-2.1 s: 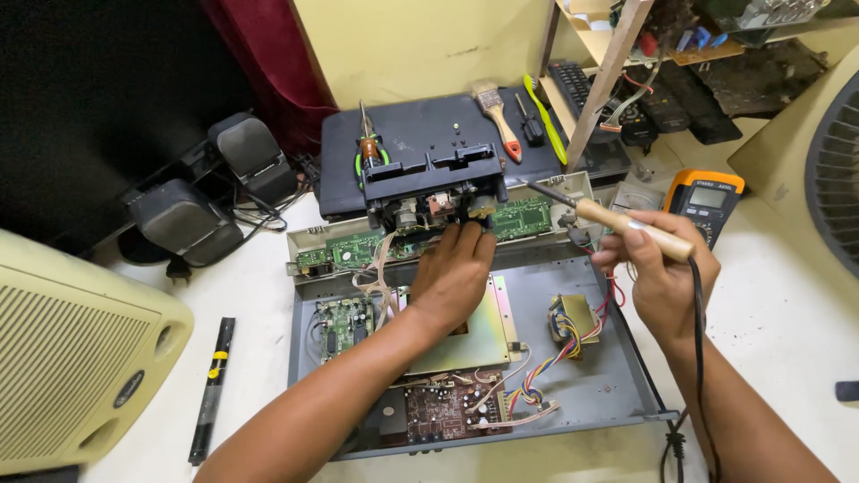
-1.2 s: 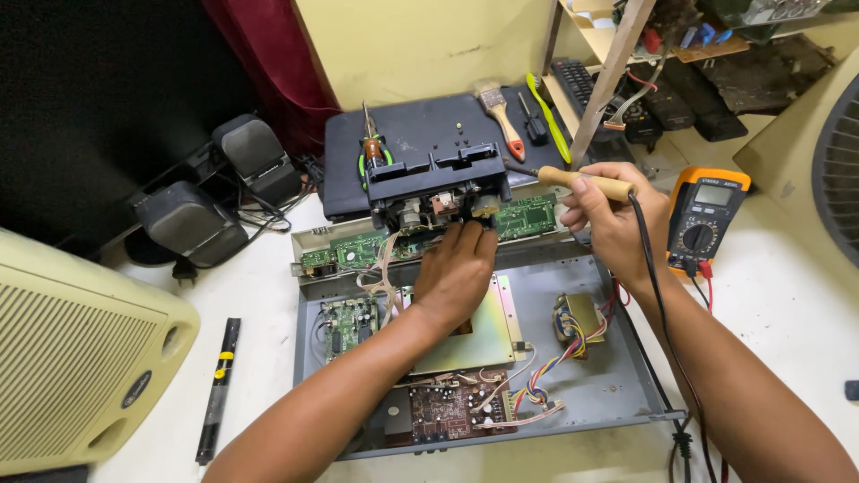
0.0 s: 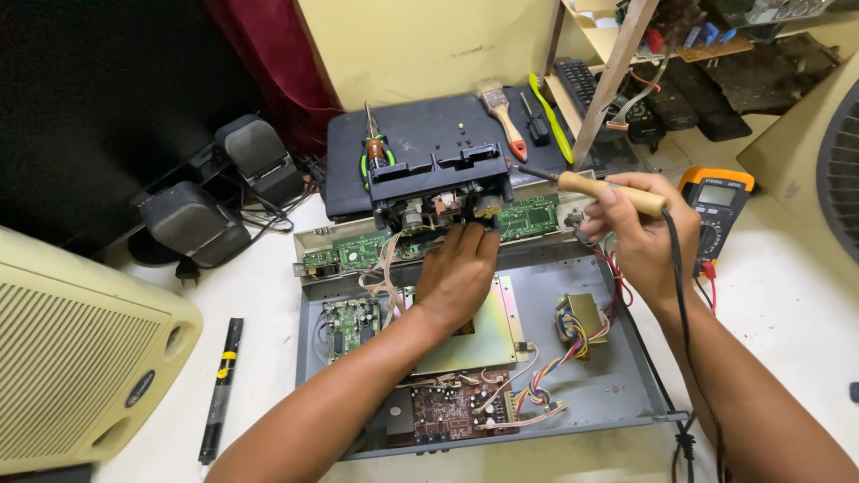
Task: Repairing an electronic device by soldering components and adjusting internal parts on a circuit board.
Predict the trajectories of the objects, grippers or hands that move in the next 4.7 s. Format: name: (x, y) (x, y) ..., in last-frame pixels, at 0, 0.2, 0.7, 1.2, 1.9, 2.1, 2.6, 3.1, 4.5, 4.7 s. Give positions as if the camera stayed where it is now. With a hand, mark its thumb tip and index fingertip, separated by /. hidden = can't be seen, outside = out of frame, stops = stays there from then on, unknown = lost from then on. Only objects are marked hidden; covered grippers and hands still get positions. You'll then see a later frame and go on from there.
wooden-handled soldering iron: (588, 186) (618, 224) (599, 249) stops
right hand: (609, 187)/(609, 181) (650, 231)/(647, 224) (625, 258)/(621, 250) (621, 254)/(619, 247) stops

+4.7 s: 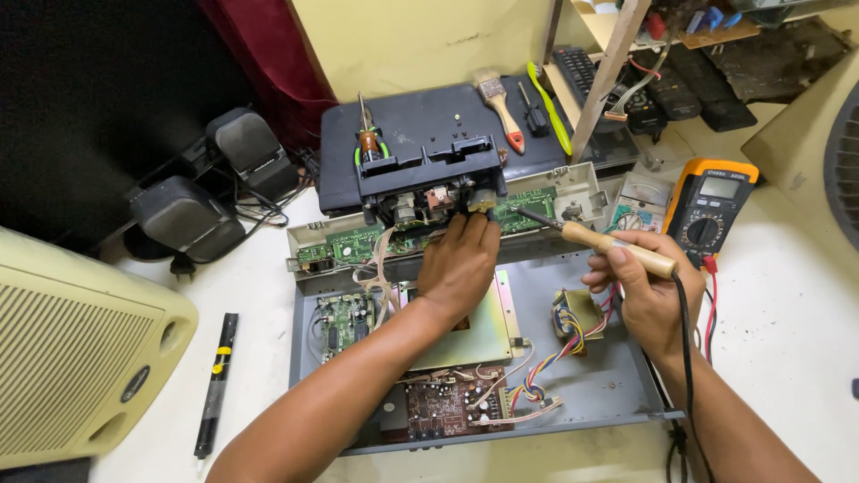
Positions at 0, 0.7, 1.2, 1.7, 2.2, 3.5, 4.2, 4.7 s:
left hand: (479, 248)/(487, 241) (481, 246)/(487, 242) (488, 244)/(491, 243) stops

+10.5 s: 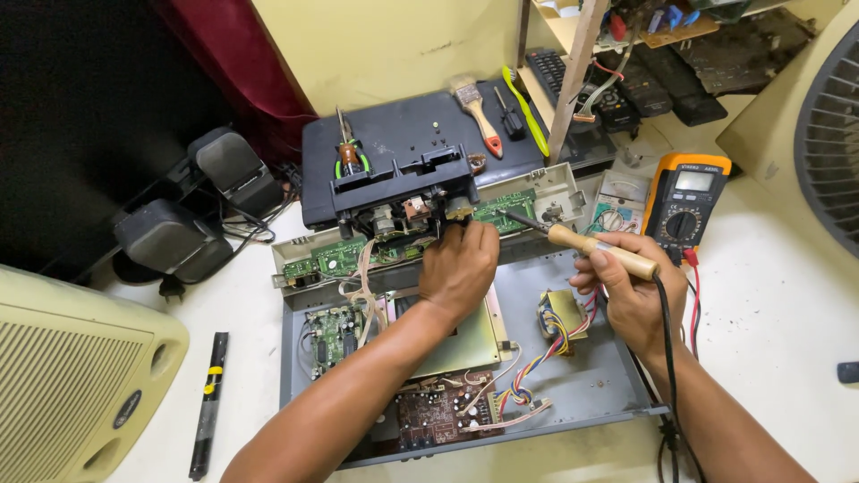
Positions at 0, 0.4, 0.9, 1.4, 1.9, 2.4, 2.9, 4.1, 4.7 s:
wooden-handled soldering iron: (577, 241) (578, 242) (579, 242) (577, 243) (576, 243) (579, 243) (587, 245) (600, 224) (548, 244)
left hand: (482, 238)/(484, 242) (485, 241)/(485, 240) (483, 240)/(484, 242) (483, 239)/(485, 238) (484, 238)/(485, 236) (485, 241)/(486, 238) (465, 269)/(463, 268) (455, 278)/(448, 258) (488, 322)/(492, 304)
right hand: (597, 251)/(597, 239) (598, 253)/(598, 241) (598, 254)/(598, 242) (594, 253)/(595, 242) (592, 253)/(593, 244) (598, 254)/(598, 242) (609, 256)/(608, 244) (551, 316)/(560, 313) (518, 322)/(511, 313)

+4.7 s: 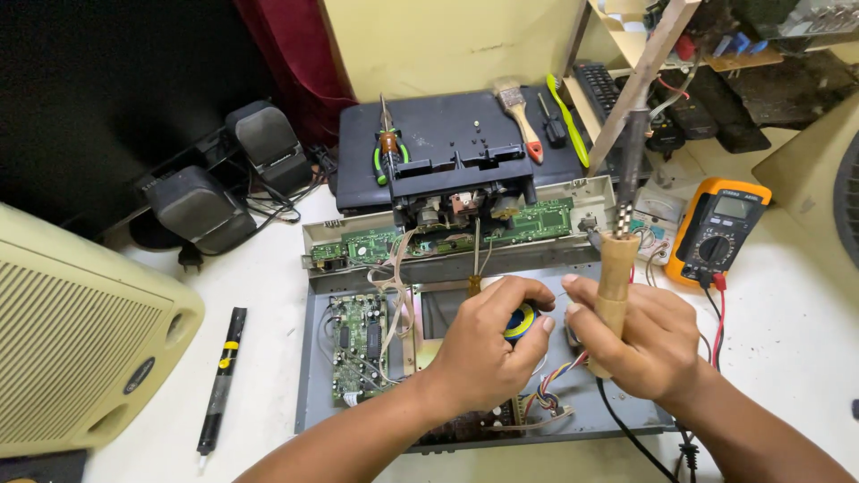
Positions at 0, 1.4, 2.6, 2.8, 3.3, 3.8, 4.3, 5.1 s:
wooden-handled soldering iron: (619, 248) (642, 240) (618, 257) stops
left hand: (545, 319)/(548, 302) (512, 246)/(508, 254) (508, 246)/(510, 247) (506, 247)/(509, 247) (501, 249)/(508, 244) (499, 248)/(506, 245) (503, 248)/(509, 245) (506, 250)/(510, 245)
right hand: (578, 323)/(572, 312) (671, 298)/(672, 245) (648, 268)/(643, 258) stops

